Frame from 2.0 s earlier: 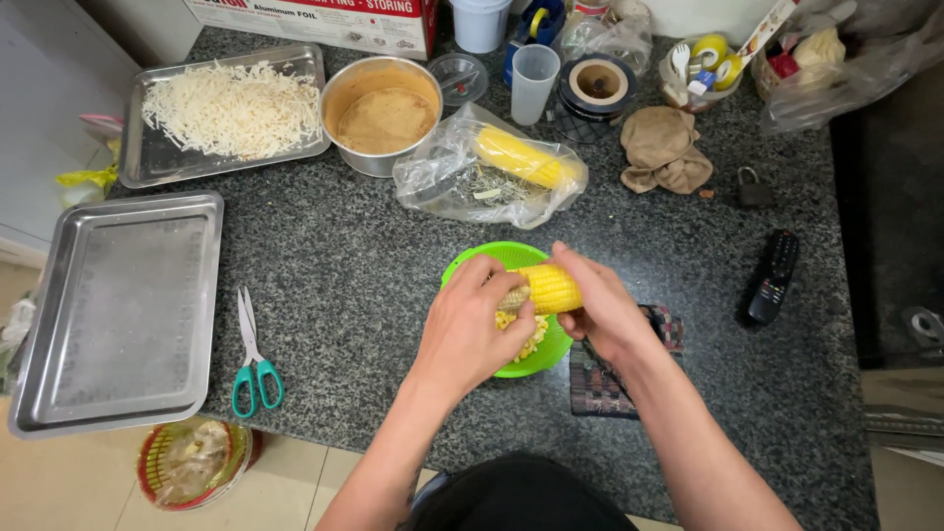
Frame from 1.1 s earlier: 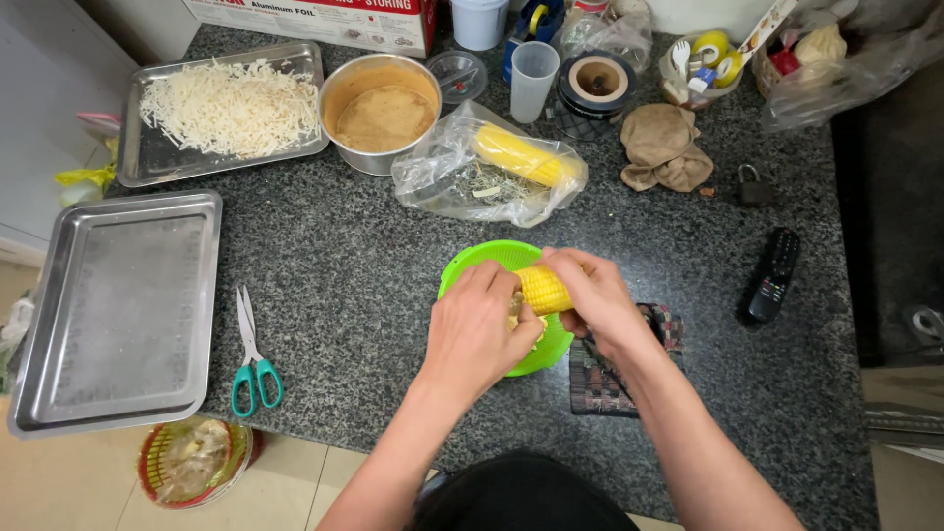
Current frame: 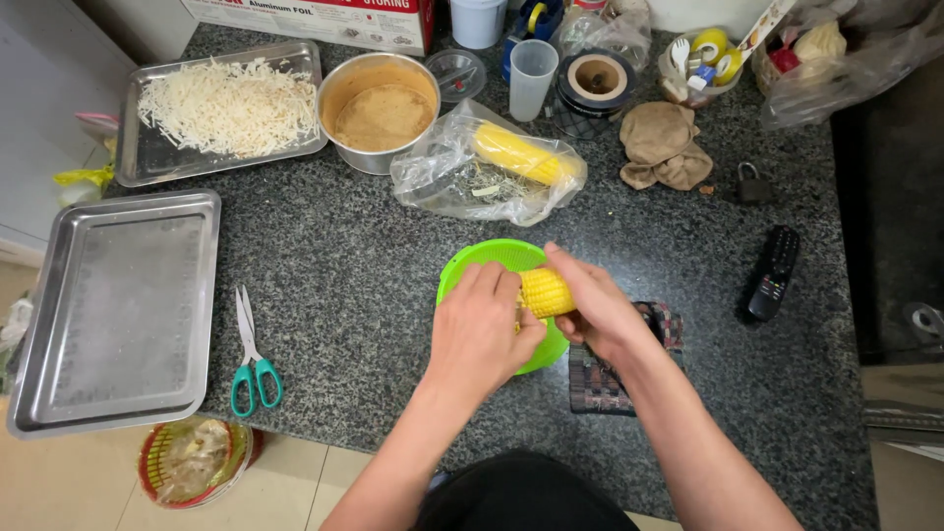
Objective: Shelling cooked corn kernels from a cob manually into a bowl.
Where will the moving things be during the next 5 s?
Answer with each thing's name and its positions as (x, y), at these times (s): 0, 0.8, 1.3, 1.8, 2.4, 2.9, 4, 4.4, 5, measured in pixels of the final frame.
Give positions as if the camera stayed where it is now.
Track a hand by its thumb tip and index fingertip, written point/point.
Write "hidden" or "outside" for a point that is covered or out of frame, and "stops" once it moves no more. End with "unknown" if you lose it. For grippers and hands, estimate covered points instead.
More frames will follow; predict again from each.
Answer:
left hand: (525, 318)/(514, 296) (523, 307)/(518, 304) (530, 306)/(518, 293) (539, 307)/(526, 299) (522, 311)/(515, 297) (509, 300)/(514, 277) (514, 309)/(514, 289) (516, 306)/(511, 300) (516, 314)/(510, 307)
right hand: (551, 244)/(542, 276) (563, 244)/(550, 287) (561, 248)/(549, 275) (555, 251)/(541, 270) (552, 252)/(534, 264) (574, 242)/(545, 269) (541, 260)/(537, 277) (536, 270)/(537, 288) (565, 242)/(566, 262)

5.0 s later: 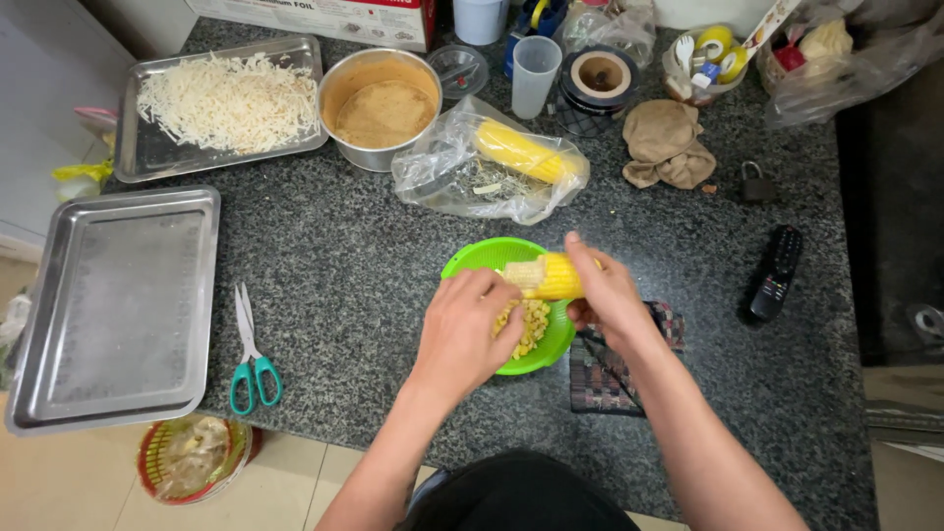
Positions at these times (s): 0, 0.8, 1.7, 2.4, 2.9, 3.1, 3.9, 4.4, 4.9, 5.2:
partly shelled corn cob: (549, 276) (540, 286) (540, 290) (540, 293) (547, 271) (548, 279) (544, 286) (548, 277) (524, 259) (535, 263)
left hand: (519, 308)/(513, 301) (524, 311)/(515, 285) (529, 310)/(518, 291) (526, 303)/(517, 300) (518, 303)/(517, 303) (533, 295)/(526, 277) (526, 298)/(525, 289) (529, 300)/(525, 278) (502, 275)/(494, 252) (515, 287)/(510, 262)
right hand: (568, 238)/(569, 257) (542, 251)/(538, 268) (543, 255)/(539, 275) (549, 251)/(538, 271) (579, 228)/(564, 260) (564, 231)/(554, 264) (558, 235)/(547, 278) (576, 225)/(558, 272) (541, 279)/(533, 242) (520, 304)/(544, 237)

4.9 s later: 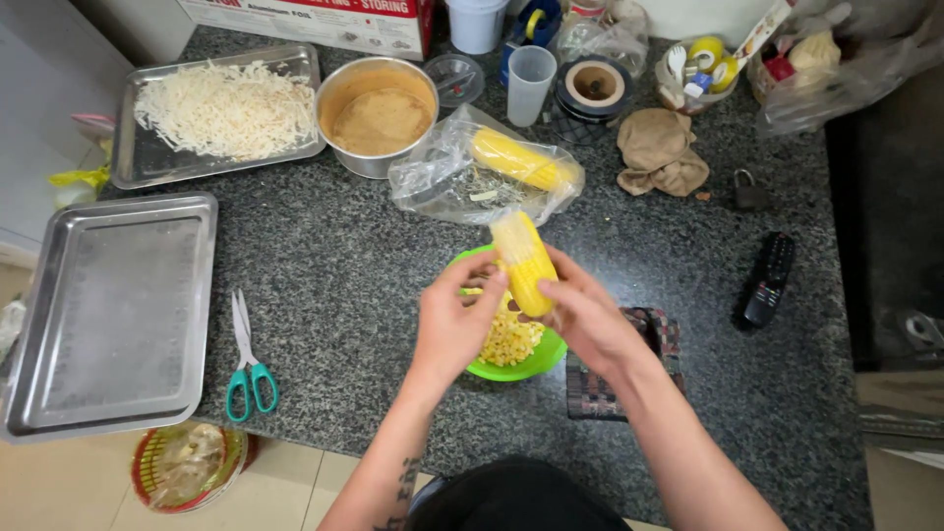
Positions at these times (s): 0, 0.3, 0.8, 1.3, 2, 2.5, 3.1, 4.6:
partly shelled corn cob: (525, 264) (536, 268) (530, 270) (534, 277) (523, 287) (527, 281) (553, 288) (551, 300)
left hand: (503, 279)/(495, 257) (516, 291)/(511, 267) (516, 291)/(504, 280) (506, 280)/(494, 285) (514, 257)/(501, 278) (504, 252)/(501, 276) (521, 285)/(526, 289) (529, 295)/(531, 290)
right hand: (541, 284)/(534, 247) (521, 309)/(545, 242) (507, 307)/(536, 239) (500, 317)/(533, 239) (490, 341)/(531, 244) (495, 330)/(539, 235) (530, 287)/(544, 258) (558, 261)/(546, 276)

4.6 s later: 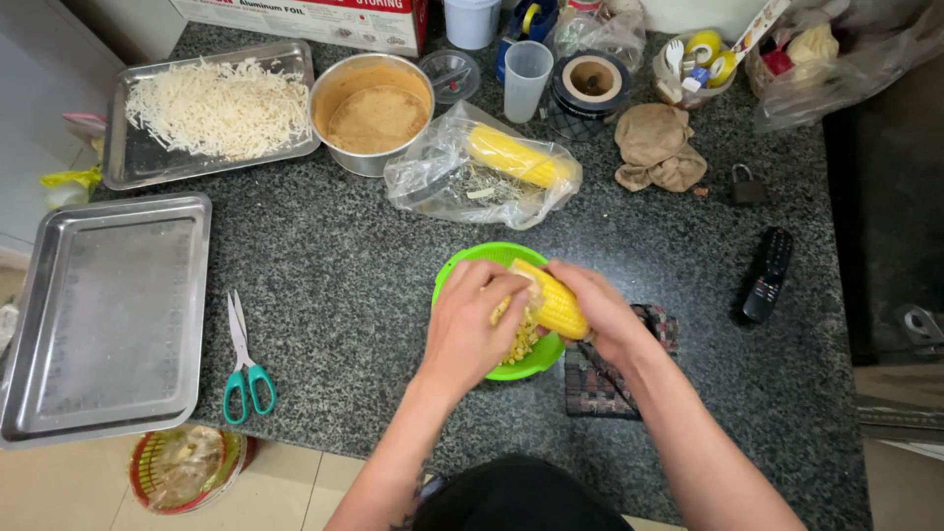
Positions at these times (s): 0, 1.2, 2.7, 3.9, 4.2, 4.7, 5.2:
partly shelled corn cob: (547, 299) (553, 321) (545, 306) (547, 310) (544, 307) (549, 289) (547, 298)
left hand: (525, 294)/(527, 290) (533, 332)/(528, 313) (525, 313)/(519, 305) (521, 299)/(527, 297) (523, 312)/(518, 309) (514, 305)/(511, 306) (532, 301)/(532, 297)
right hand: (554, 260)/(542, 275) (541, 283)/(530, 300) (542, 269)/(528, 280) (540, 277)/(524, 281) (535, 272)/(523, 284) (552, 258)/(544, 267) (545, 260)/(537, 273)

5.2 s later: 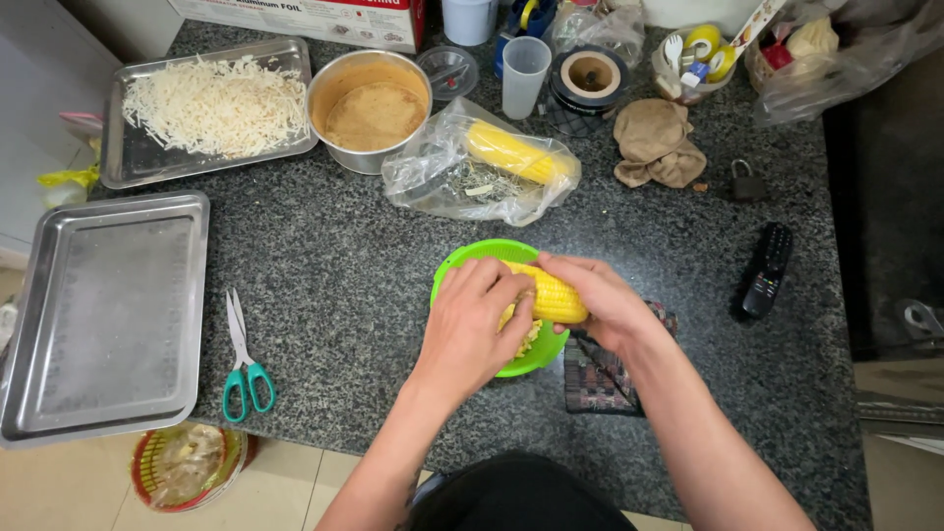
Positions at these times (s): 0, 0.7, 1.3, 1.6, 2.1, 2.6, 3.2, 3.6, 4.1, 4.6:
left hand: (529, 297)/(529, 293) (527, 295)/(523, 291) (522, 300)/(521, 293) (521, 306)/(518, 300) (511, 296)/(504, 303) (535, 293)/(527, 296) (522, 296)/(528, 289) (517, 302)/(512, 305) (527, 301)/(520, 292) (536, 305)/(527, 297)
right hand: (542, 255)/(534, 269) (536, 269)/(526, 270) (531, 271)/(521, 273) (533, 269)/(522, 274) (539, 255)/(532, 258) (535, 269)/(523, 270) (535, 260)/(525, 266) (541, 252)/(534, 258) (531, 262)/(522, 267) (537, 263)/(527, 265)

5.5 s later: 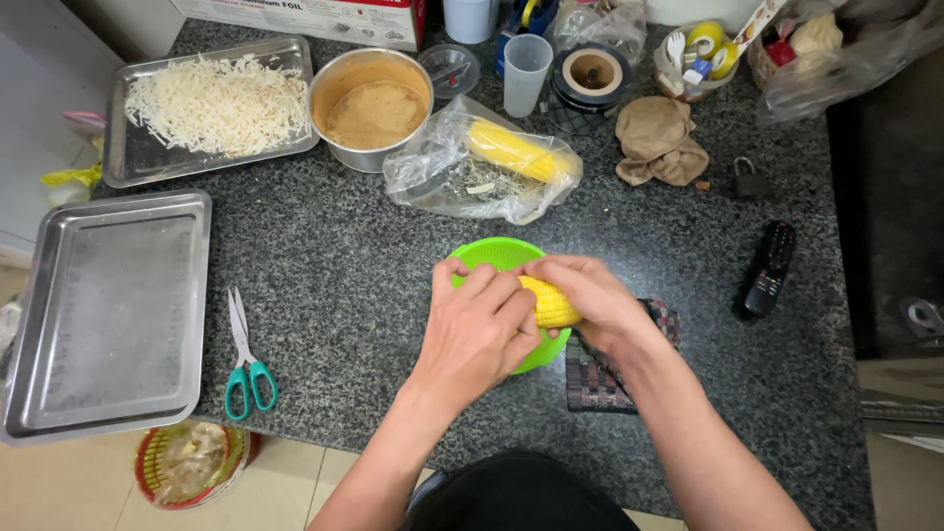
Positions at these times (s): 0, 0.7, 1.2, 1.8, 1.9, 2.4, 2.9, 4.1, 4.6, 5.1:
left hand: (532, 302)/(530, 308) (530, 293)/(526, 289) (521, 295)/(522, 295) (521, 301)/(524, 297) (521, 302)/(519, 297) (538, 309)/(527, 294) (525, 306)/(520, 304) (532, 308)/(528, 302) (530, 311)/(523, 304) (512, 307)/(511, 302)
right hand: (531, 269)/(519, 274) (534, 266)/(522, 264) (535, 267)/(522, 264) (538, 259)/(528, 261) (538, 257)/(528, 261) (540, 252)/(534, 273) (533, 270)/(531, 283) (535, 261)/(531, 281) (536, 269)/(528, 276) (549, 255)/(540, 259)

